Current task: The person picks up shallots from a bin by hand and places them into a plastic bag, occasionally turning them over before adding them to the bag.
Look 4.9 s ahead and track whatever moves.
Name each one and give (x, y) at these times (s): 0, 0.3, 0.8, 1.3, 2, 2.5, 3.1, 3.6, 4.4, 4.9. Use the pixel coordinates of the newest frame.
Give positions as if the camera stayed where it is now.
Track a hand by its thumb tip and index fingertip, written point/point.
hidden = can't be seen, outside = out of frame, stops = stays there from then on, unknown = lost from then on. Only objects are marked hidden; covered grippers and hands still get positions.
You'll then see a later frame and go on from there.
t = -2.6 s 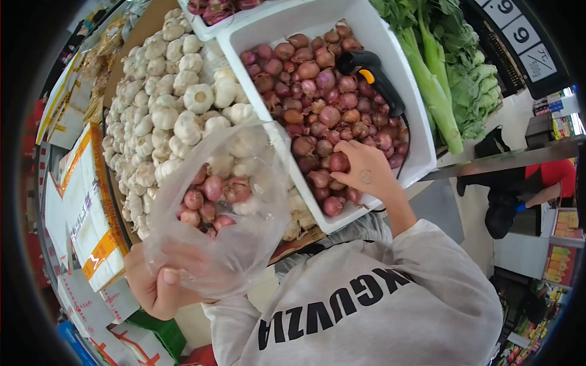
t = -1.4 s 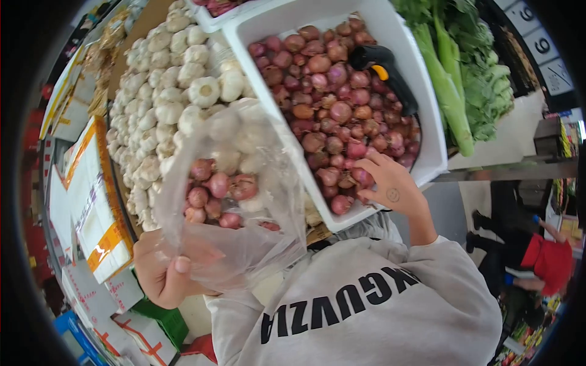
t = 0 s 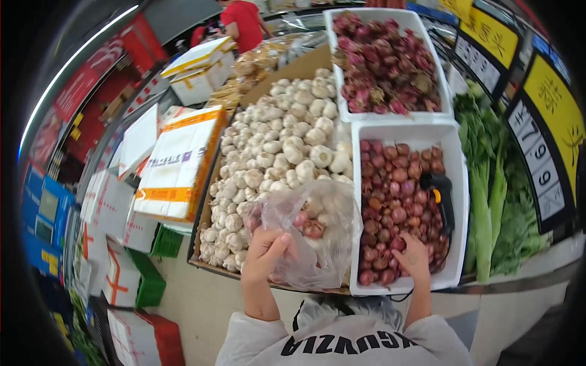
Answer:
clear plastic bag: (302, 233) (309, 244) (320, 239) (305, 237) (312, 238) (315, 253) (322, 245) (315, 248) (319, 237) (310, 246)
red shallot: (397, 243) (400, 242) (303, 230) hidden hidden hidden hidden hidden hidden hidden
red shallot: hidden hidden hidden (407, 264) (382, 259) hidden hidden hidden hidden hidden
red shallot: hidden hidden hidden hidden hidden hidden (396, 261) (399, 239) hidden hidden
left hand: (289, 237)/(295, 250) (282, 249)/(296, 264) (318, 273)/(302, 269) (324, 279)/(326, 285) (310, 298)/(327, 306) (320, 310)/(332, 317) (329, 300)/(341, 309) (323, 302)/(336, 311) stops
right hand: (396, 252)/(402, 237) (396, 249)/(404, 237) (323, 251)/(320, 220) (407, 259)/(410, 251) (383, 273)/(384, 249) (383, 251)/(381, 242) (404, 260)/(401, 247) (392, 249)/(395, 234) (424, 256)/(424, 246) (423, 255)/(426, 241)

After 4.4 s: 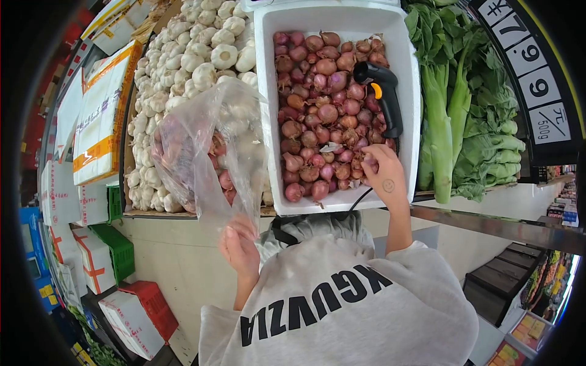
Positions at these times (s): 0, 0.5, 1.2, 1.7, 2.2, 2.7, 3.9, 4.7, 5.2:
clear plastic bag: (209, 151) (198, 164) (194, 166) (187, 165) (120, 156) (110, 134) (186, 113) (172, 107) (172, 113)
left hand: (227, 229)/(248, 240) (225, 234)/(247, 243) (270, 222)/(280, 230) (199, 230)/(222, 237) (77, 223)/(99, 235) (126, 233)/(151, 243) (220, 187)/(229, 200) (199, 176)/(195, 170) (184, 197)/(185, 182)
right hand: (364, 166)/(363, 152) (364, 164)/(366, 146) (222, 156)/(221, 131) (240, 114)/(257, 125) (136, 44)/(151, 49) (130, 9)/(138, 23) (341, 125)/(338, 109) (326, 64)/(327, 47) (321, 76)/(329, 56)

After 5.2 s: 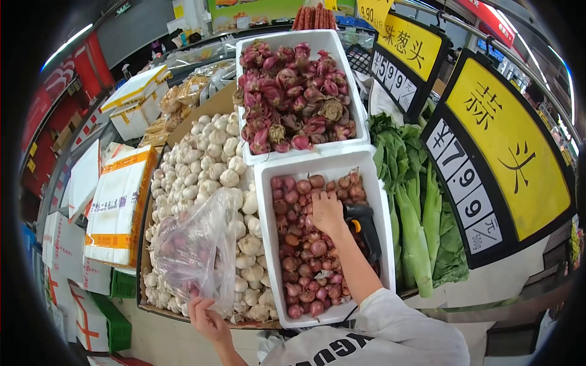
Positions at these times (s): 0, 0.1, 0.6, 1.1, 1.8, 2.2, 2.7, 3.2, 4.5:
clear plastic bag: (199, 252) (197, 248) (195, 244) (183, 251) (178, 260) (184, 258) (188, 261) stops
red shallot: (303, 211) (302, 211) (293, 213) (194, 274) hidden hidden hidden hidden hidden
red shallot: hidden hidden hidden hidden hidden hidden (314, 216) (191, 260) hidden
left hand: (210, 313)/(212, 304) (207, 309)/(207, 300) (222, 288)/(212, 290) (177, 277)/(180, 275) (159, 290)/(163, 289) (161, 289)/(161, 286) (162, 289)/(158, 285) (179, 285)/(175, 286) (174, 292)/(171, 292)
right hand: (310, 217)/(316, 199) (308, 217)/(314, 199) (290, 221)/(290, 207) (193, 264)/(187, 262) (226, 261)/(220, 249) (316, 230)/(319, 217) (314, 225)/(316, 215) (195, 269)/(192, 253) (298, 193)/(303, 182)

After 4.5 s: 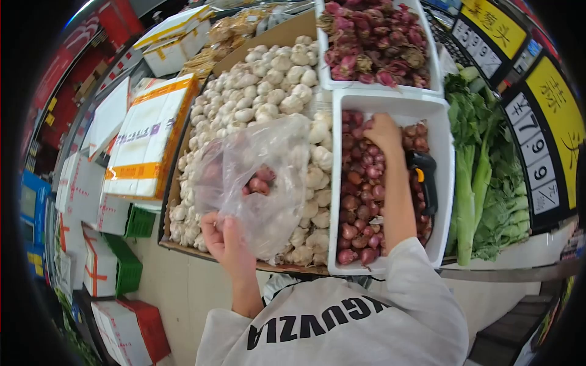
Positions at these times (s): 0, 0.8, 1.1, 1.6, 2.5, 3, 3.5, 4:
red shallot: (369, 125) (269, 186) (268, 186) hidden hidden hidden hidden hidden
red shallot: hidden hidden hidden hidden hidden hidden (370, 182) (301, 187)
left hand: (227, 219)/(222, 220) (237, 217)/(235, 216) (234, 216)/(232, 215) (225, 224)/(226, 224) (232, 224)/(234, 225) (219, 220)/(220, 219) (233, 217)/(232, 216) (239, 219)/(239, 219)
right hand: (369, 131)/(374, 121) (355, 130)/(355, 125) (372, 133)/(375, 123) (355, 133)/(361, 120) (378, 145)/(381, 139) (368, 180)/(373, 166) (368, 186)/(372, 177) (303, 183)/(294, 176)

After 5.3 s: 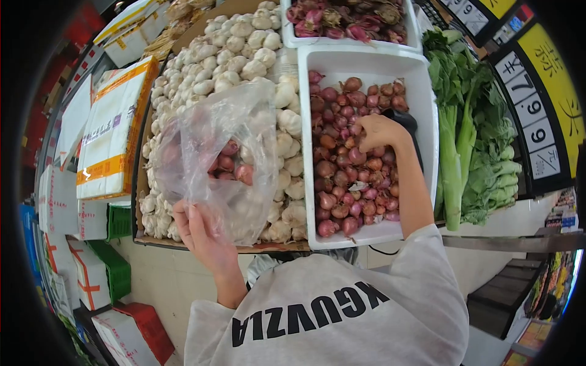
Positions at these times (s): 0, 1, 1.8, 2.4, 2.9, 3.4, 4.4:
clear plastic bag: (220, 163) (221, 166) (222, 164) (216, 166) (231, 153) (234, 159) (217, 171)
red shallot: (329, 94) hidden (325, 92) (318, 104) (221, 157) (222, 158) hidden
left hand: (192, 207)/(195, 205) (187, 216)/(190, 216) (195, 220)/(199, 220) (192, 216)/(195, 214) (198, 209)/(202, 208) (191, 200)/(195, 199) (187, 216)/(188, 212)
right hand: (366, 151)/(361, 134) (328, 108)/(321, 100) (331, 102)/(325, 90) (323, 119)/(312, 94) (263, 176)/(242, 151) (338, 182)/(337, 172) (248, 162)/(251, 126)

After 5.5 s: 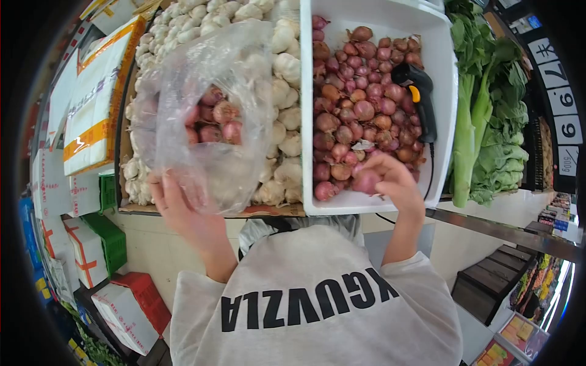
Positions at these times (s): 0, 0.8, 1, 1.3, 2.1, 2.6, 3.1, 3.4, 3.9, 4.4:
clear plastic bag: (203, 119) (210, 116) (208, 116) (202, 115) (215, 114) (222, 105) (212, 111) (206, 113) (219, 109) (217, 113)
red shallot: (366, 180) (216, 132) (216, 134) (211, 134) hidden hidden hidden hidden hidden hidden
red shallot: (325, 190) (325, 190) (324, 191) (324, 190) (209, 129) (215, 125) stops
red shallot: hidden hidden (359, 170) (359, 170) (360, 170) (361, 169) (320, 135) (292, 120) (249, 98) (250, 98)
left hand: (163, 176)/(164, 172) (172, 174)/(179, 169) (171, 175)/(175, 164) (183, 180)/(183, 165) (206, 182)/(213, 201) (207, 174)/(214, 196) (206, 175)/(214, 198) (206, 188)/(212, 210) (206, 177)/(214, 194) (205, 180)/(214, 193)
right hand: (373, 184)/(364, 169) (343, 176)/(342, 166) (324, 199)/(331, 182) (322, 196)/(330, 179) (309, 133)/(313, 109) (359, 176)/(363, 157) (316, 148)/(320, 122) (228, 129)/(227, 91) (347, 181)/(351, 168) (341, 185)/(349, 165)

